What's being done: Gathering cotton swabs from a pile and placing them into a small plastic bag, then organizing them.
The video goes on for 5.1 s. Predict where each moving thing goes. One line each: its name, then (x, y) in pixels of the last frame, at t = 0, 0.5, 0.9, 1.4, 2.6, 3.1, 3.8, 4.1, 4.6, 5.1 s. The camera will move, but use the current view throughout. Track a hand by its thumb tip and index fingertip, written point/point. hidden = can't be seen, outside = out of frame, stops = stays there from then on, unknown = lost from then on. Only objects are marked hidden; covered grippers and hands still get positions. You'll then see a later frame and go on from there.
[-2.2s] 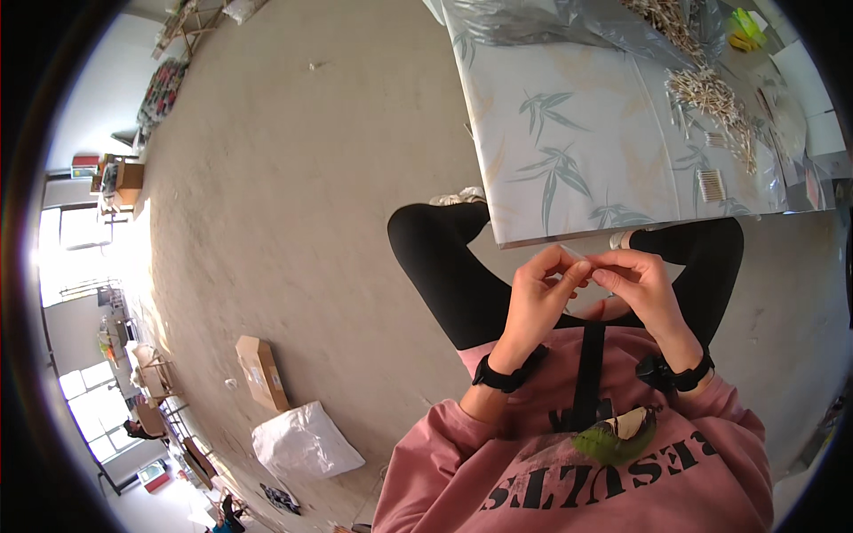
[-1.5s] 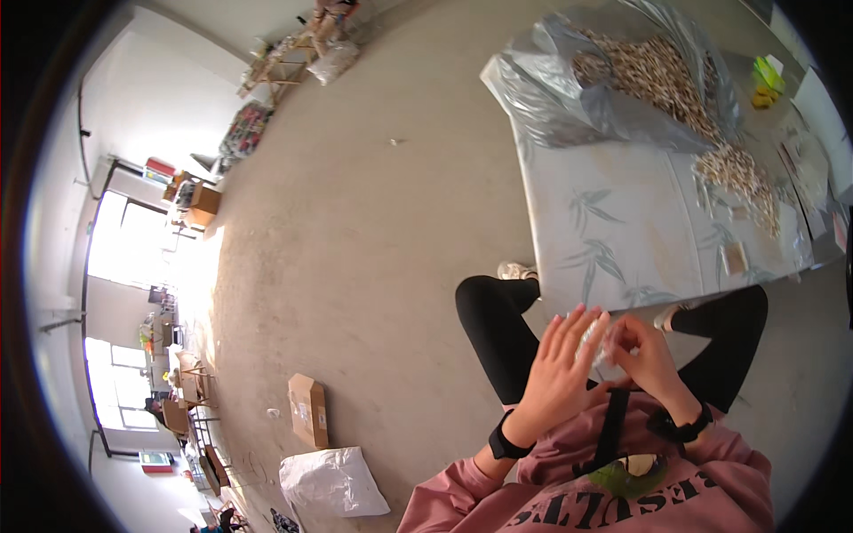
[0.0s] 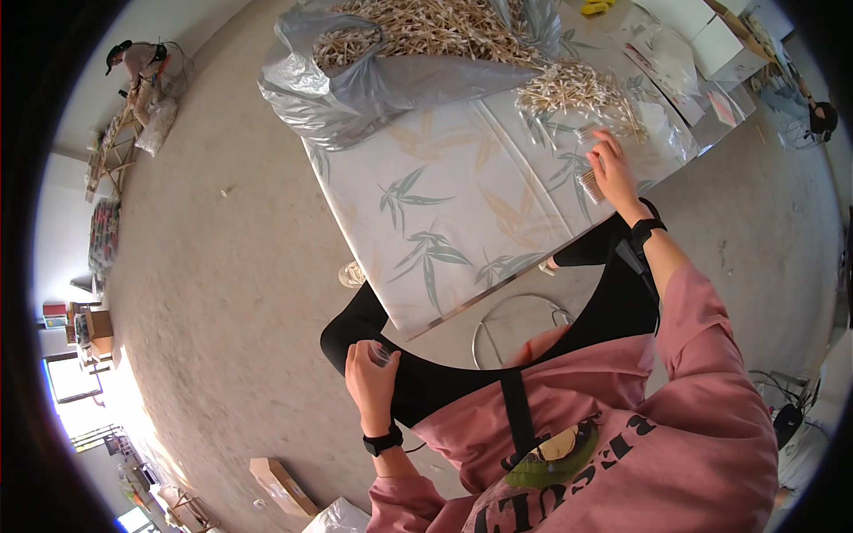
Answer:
small clear plastic bag: (378, 353) (377, 354) (378, 351) (386, 334) (433, 296) (437, 294) (389, 237) (390, 216) stops
bunch of cotton swabs: (590, 187) (589, 187) (567, 201) (508, 240) (443, 280) (437, 271) (439, 269) (454, 256) (443, 266) (440, 256)
left hand: (396, 355)/(377, 351) (394, 352)/(376, 349) (394, 351)/(376, 348) (398, 331)/(383, 326) (440, 291)/(427, 280) (437, 290)/(432, 280) (400, 253)/(381, 216) (466, 265)/(431, 229) (495, 280)/(441, 253) (485, 269)/(427, 243)
right hand: (589, 154)/(596, 153) (586, 155)/(594, 155) (562, 167)/(571, 166) (495, 201)/(507, 197) (431, 241)/(438, 232) (448, 268)/(435, 255) (463, 258)/(458, 233) (481, 245)/(481, 221) (481, 245)/(483, 222) (486, 247)/(489, 226)

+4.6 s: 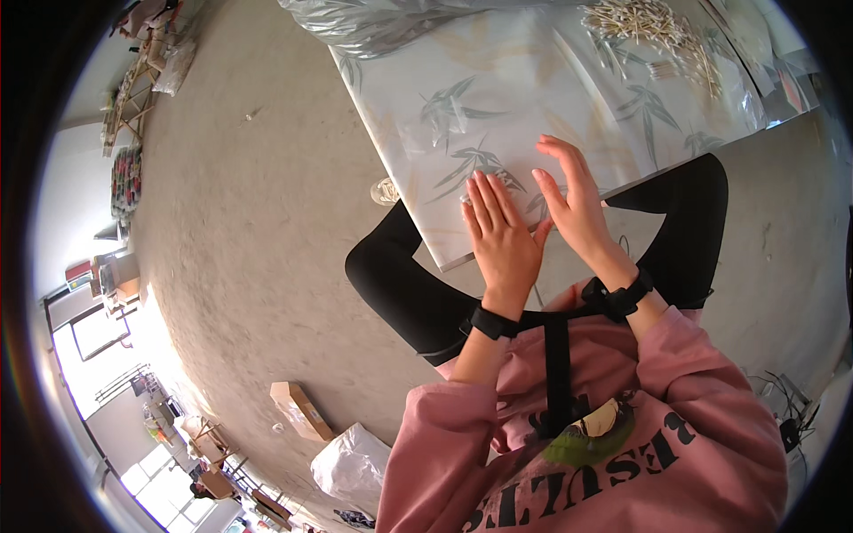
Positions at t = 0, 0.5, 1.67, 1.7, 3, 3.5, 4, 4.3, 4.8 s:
left hand: (547, 214)/(490, 176) (537, 200)/(474, 163) (414, 207)/(406, 180) (414, 207)/(408, 179) (537, 229)/(474, 173) (534, 226)/(473, 173) (524, 217)/(470, 176) (437, 197)/(419, 173) (452, 200)/(443, 170)
right hand: (538, 172)/(542, 147) (544, 175)/(549, 152) (532, 142)/(515, 131) (526, 143)/(508, 132) (517, 194)/(518, 190) (522, 200)/(523, 199) (517, 159)/(514, 143) (517, 145)/(494, 138) (539, 156)/(517, 145)

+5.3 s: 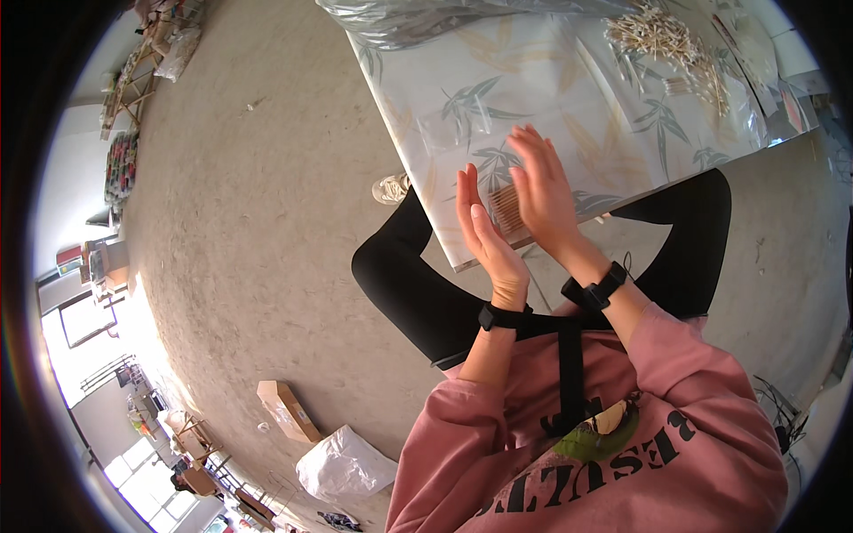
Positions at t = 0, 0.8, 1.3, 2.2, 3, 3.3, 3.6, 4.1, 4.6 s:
small clear plastic bag: (454, 125) (454, 125) (463, 136) (440, 255) (434, 255) (440, 251) stops
bunch of cotton swabs: (508, 208) (501, 209) (498, 211) (491, 215) (461, 239) (460, 239) (459, 238) (457, 238) (453, 243)
right hand: (513, 169)/(512, 139) (496, 183)/(486, 142) (493, 186)/(484, 142) (490, 184)/(474, 147) (456, 201)/(441, 169) (455, 202)/(440, 170) unknown

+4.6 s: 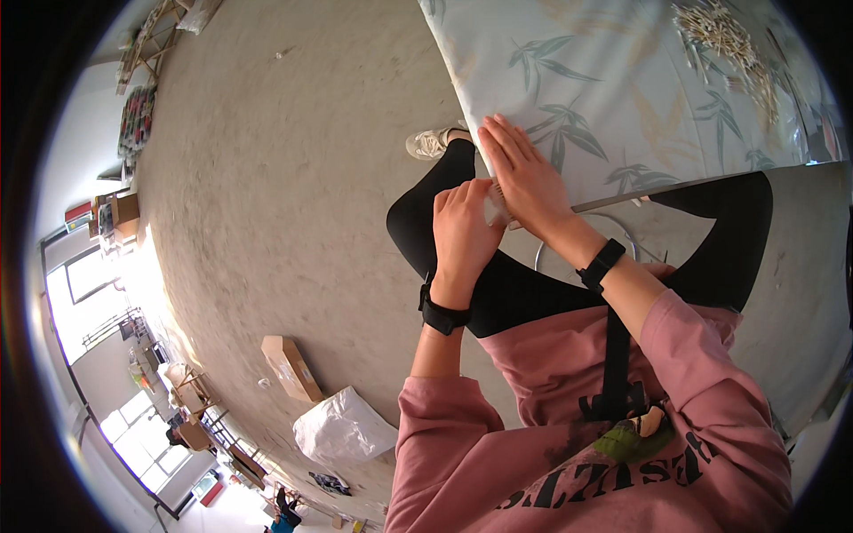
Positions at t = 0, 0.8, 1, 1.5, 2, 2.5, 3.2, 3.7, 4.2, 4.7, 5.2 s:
small clear plastic bag: (493, 208) (494, 221) (496, 217) (496, 214) (493, 216) (491, 214) (491, 212) (491, 212) (494, 206) (536, 194) (589, 201)
bunch of cotton swabs: (503, 203) (501, 204) (502, 205) (500, 202) (498, 205) (496, 208) (497, 209) (498, 209) (501, 204) (539, 192) (593, 195)
left hand: (500, 215)/(493, 186) (502, 236)/(492, 180) (501, 236)/(494, 179) (504, 232)/(493, 183) (510, 235)/(495, 189) (508, 238)/(487, 204) (498, 228)/(493, 199) (499, 227)/(488, 207) (508, 227)/(497, 195) (557, 217)/(548, 178) (606, 215)/(599, 181)

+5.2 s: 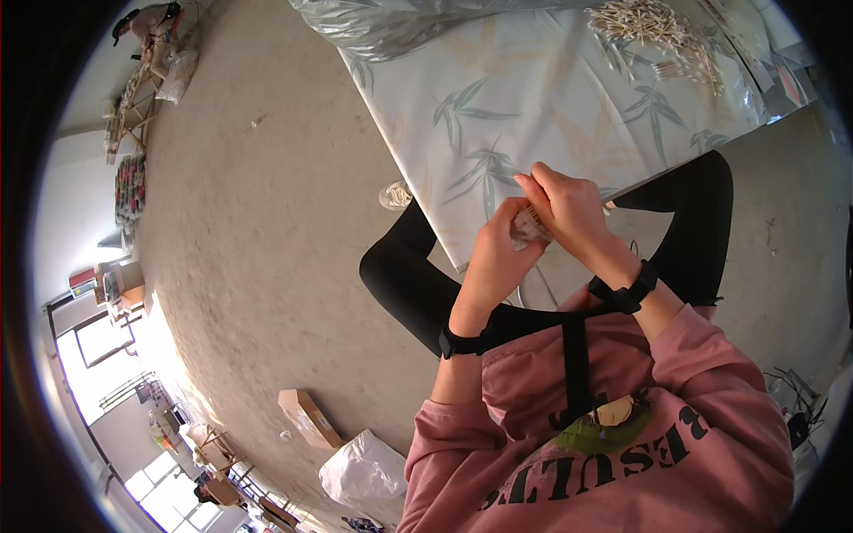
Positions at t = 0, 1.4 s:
small clear plastic bag: (525, 231) (526, 254)
bunch of cotton swabs: (529, 224) (534, 245)
left hand: (546, 239)/(535, 208) (538, 265)/(533, 227)
right hand: (518, 181)/(540, 191) (532, 215)/(528, 198)

